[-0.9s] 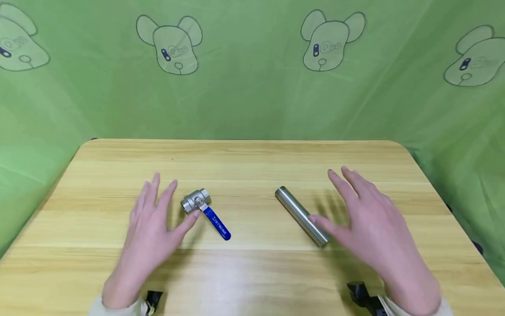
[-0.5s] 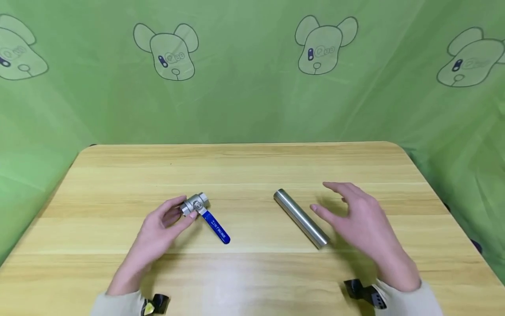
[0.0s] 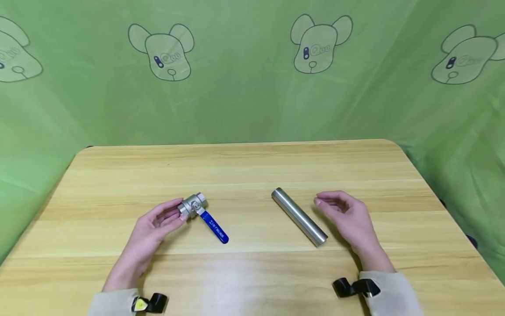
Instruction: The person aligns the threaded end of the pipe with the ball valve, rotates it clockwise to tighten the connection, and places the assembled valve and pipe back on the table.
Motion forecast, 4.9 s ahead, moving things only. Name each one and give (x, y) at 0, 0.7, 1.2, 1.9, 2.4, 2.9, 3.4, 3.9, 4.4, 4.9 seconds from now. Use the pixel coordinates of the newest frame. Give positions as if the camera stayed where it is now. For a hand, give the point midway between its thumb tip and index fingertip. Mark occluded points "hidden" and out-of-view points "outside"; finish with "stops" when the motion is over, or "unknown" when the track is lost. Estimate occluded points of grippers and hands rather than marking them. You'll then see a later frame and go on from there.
steel ball valve with blue handle: (196, 206) (195, 207) (199, 209) (199, 204) (195, 198) (213, 205) stops
threaded steel pipe: (299, 217) (299, 217) (299, 217) (296, 209) (296, 199) (286, 201) (276, 199) (267, 201) stops
left hand: (197, 208) (206, 204) (209, 208) (210, 205) (206, 199) (222, 205) (226, 204) stops
right hand: (328, 197) (318, 226) (321, 232) (318, 221) (325, 199) (319, 194) (310, 191) (301, 194) stops

